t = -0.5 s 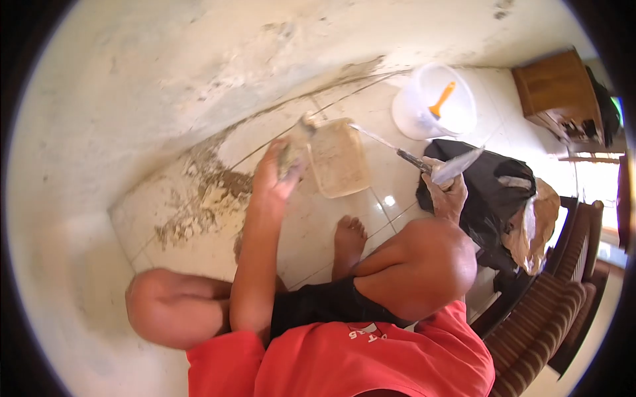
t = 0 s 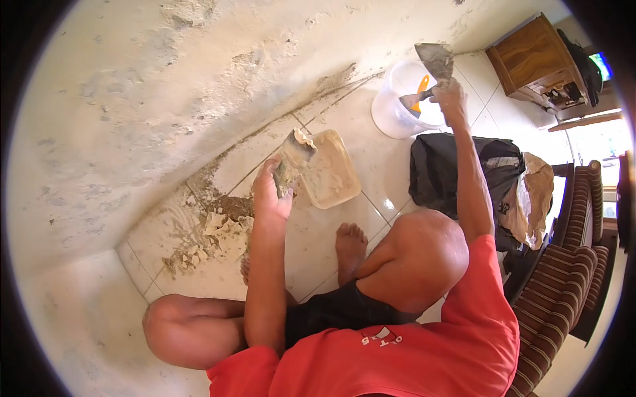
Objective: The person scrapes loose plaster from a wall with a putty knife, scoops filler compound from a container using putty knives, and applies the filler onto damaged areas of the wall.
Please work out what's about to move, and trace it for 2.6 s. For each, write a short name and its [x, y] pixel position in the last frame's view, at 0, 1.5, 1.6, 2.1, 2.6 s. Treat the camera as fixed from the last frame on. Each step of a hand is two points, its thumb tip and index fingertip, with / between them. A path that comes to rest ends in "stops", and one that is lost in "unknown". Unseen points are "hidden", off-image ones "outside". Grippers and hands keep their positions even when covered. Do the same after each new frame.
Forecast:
wide filler-covered putty knife: [294, 157] [319, 156] [316, 160] [311, 161] [311, 162]
rectangular plastic filler container: [328, 170] [327, 196] [325, 200] stops
black-handled putty knife: [417, 97] [394, 100] stops
dark-bladed putty knife: [437, 67] [351, 201] [348, 203] [346, 205] [329, 211]
left hand: [273, 158]/[276, 155] [308, 149]/[309, 150] [303, 154]/[303, 155] [295, 156]/[297, 155] [297, 159]/[297, 160]
right hand: [436, 86]/[441, 87] [363, 198]/[363, 198] [363, 207]/[362, 205] [362, 203]/[361, 201] [344, 210]/[340, 201]

